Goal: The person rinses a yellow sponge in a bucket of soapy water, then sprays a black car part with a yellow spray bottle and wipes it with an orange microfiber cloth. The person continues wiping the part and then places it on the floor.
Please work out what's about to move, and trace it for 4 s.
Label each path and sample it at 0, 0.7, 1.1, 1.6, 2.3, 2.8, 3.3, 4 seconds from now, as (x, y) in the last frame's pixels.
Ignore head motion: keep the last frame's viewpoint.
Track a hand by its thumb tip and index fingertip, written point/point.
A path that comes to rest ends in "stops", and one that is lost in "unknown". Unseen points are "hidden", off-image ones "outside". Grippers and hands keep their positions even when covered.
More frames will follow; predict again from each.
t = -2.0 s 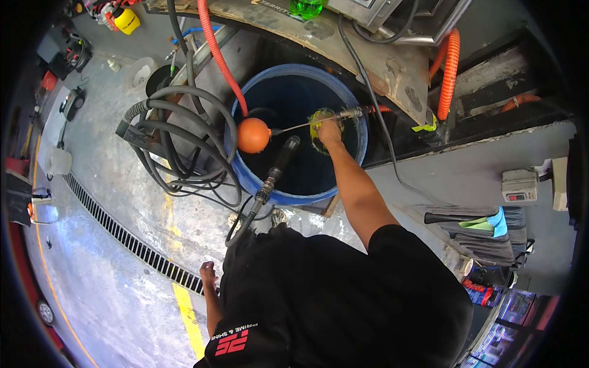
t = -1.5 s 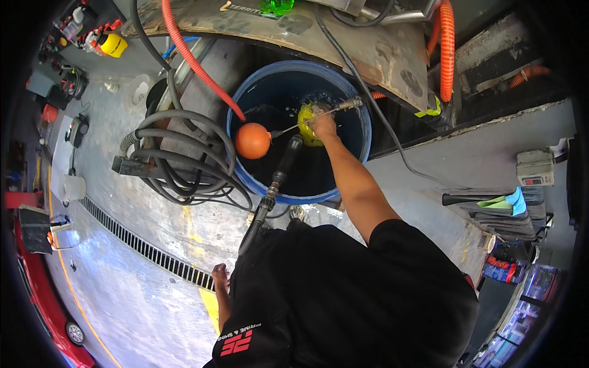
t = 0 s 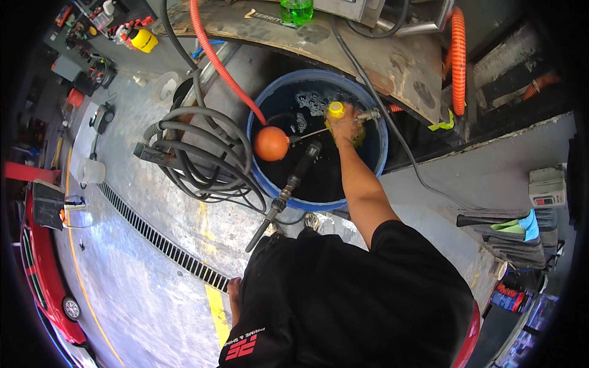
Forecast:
yellow sprayer bottle: (342, 123) (331, 135) (331, 136) (325, 139) (330, 152) (330, 154) (333, 149) (337, 139)
left hand: (242, 280)/(240, 279) (236, 280)/(236, 280) (236, 281)/(238, 279) (235, 280)/(239, 278) (241, 279)/(240, 277) (239, 280)/(240, 278) (244, 281)/(243, 278) (244, 268)/(245, 267)
right hand: (327, 116)/(345, 104) (323, 122)/(342, 121) (322, 120)/(341, 117) (317, 127)/(331, 118) (316, 136)/(327, 130) (317, 146)/(327, 141) (322, 141)/(331, 135) (338, 138)/(351, 123)

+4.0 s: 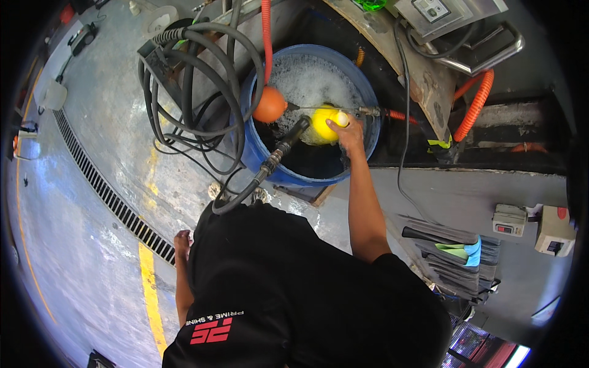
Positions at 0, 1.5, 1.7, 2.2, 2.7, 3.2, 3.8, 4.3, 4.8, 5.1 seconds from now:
yellow sprayer bottle: (327, 123) (348, 147) (354, 141) (151, 171) (50, 158) (33, 154) (26, 167) stops
left hand: (189, 231)/(190, 230) (180, 257)/(183, 258) (170, 258)/(173, 259) (138, 267)/(141, 267) (87, 280)/(91, 280) (89, 293)/(92, 294) (26, 241)/(28, 242) (19, 213)/(21, 215) (28, 190)/(28, 192) (30, 183)/(30, 187)
right hand: (329, 122)/(344, 114) (370, 120)/(387, 121) (393, 115)/(412, 120) unknown

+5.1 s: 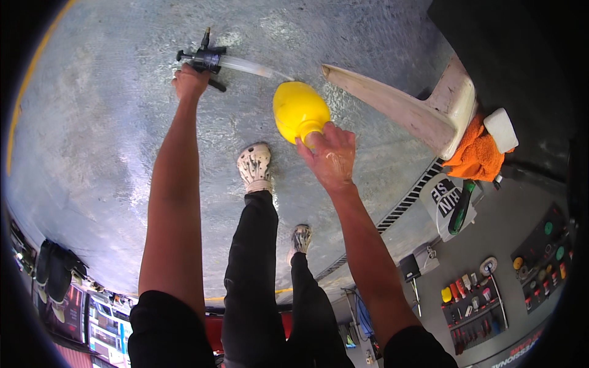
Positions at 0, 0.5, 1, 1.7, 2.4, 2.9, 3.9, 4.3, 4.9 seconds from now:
black sprayer pump head: (206, 61) (179, 164) (273, 186) (319, 151) (318, 151) (322, 141) (322, 141) (316, 147) (324, 147)
left hand: (206, 70)/(188, 68) (175, 177)/(154, 142) (241, 201)/(220, 169) (302, 174)/(309, 151) (268, 174)/(250, 151) (194, 204)/(243, 176) (213, 240)/(246, 227) (228, 245)/(255, 234) (242, 242)/(261, 234)
right hand: (303, 146)/(314, 143) (332, 189)/(342, 170) (332, 153)/(322, 143) (355, 185)/(351, 154) (320, 163)/(343, 121) (349, 145)/(370, 116) (347, 181)/(310, 182) (328, 193)/(326, 164) (351, 162)/(360, 136)

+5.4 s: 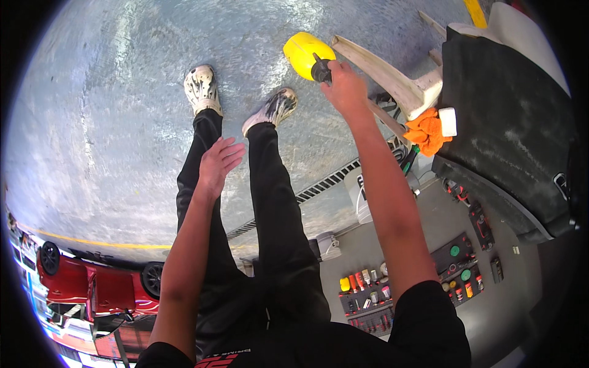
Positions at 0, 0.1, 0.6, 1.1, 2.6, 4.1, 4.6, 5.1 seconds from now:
black sprayer pump head: (324, 71) (326, 72) (323, 76) (332, 73) (331, 81) (329, 75) (327, 79) (331, 76)
left hand: (220, 138)/(234, 140) (220, 137)/(236, 138) (229, 138)/(243, 138) (245, 133)/(255, 134) (248, 131)/(258, 132) stops
right hand: (327, 81)/(332, 68) (326, 79)/(337, 69) (333, 93)/(329, 61) (328, 89)/(350, 74) (333, 110)/(333, 105) (325, 76)/(348, 53) (339, 89)/(331, 69) (344, 77)/(348, 87)

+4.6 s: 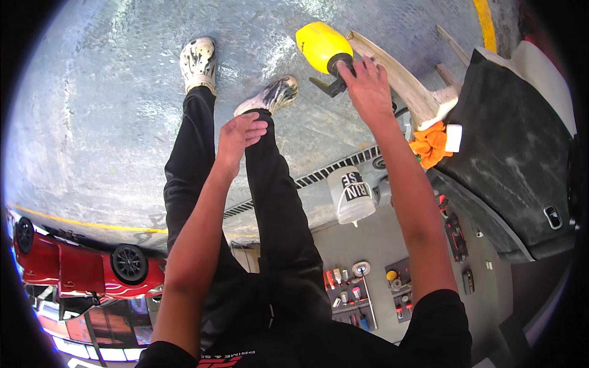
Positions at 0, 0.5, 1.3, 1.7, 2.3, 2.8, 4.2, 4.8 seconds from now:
yellow sprayer bottle: (323, 47) (323, 47) (323, 47) (323, 47) (323, 47) (323, 47) (320, 57) (321, 59)
black sprayer pump head: (340, 71) (342, 69) (343, 71) (343, 68) (340, 67) (342, 68) (325, 84) (319, 88)
left hand: (248, 113)/(257, 117) (248, 113)/(258, 116) (246, 110)/(256, 114) (245, 110)/(254, 114) (242, 112)/(253, 115) (242, 117)/(251, 119) (271, 57)/(267, 68) (319, 50)/(307, 61)
right hand: (350, 84)/(345, 61) (356, 73)/(355, 84) (341, 106)/(338, 95) (354, 94)/(374, 67) (342, 87)/(362, 61) (371, 83)/(379, 71) (331, 92)/(328, 75) (314, 106)/(333, 88)

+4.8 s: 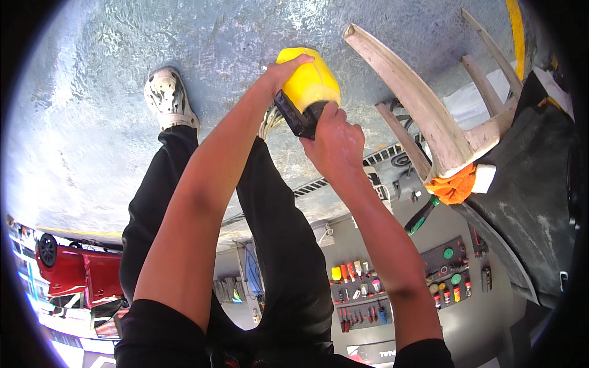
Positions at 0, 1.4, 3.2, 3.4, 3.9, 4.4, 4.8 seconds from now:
yellow sprayer bottle: (308, 81) (359, 121) stops
black sprayer pump head: (310, 120) hidden (283, 118) stops
orange microfiber cloth: (453, 185) (469, 216) hidden hidden hidden hidden hidden
white rectangular sponge: (483, 178) (462, 172) hidden hidden hidden hidden hidden
left hand: (313, 56)/(302, 68) (464, 168)/(473, 167) unknown
right hand: (308, 139)/(331, 115) (465, 220)/(463, 218) unknown

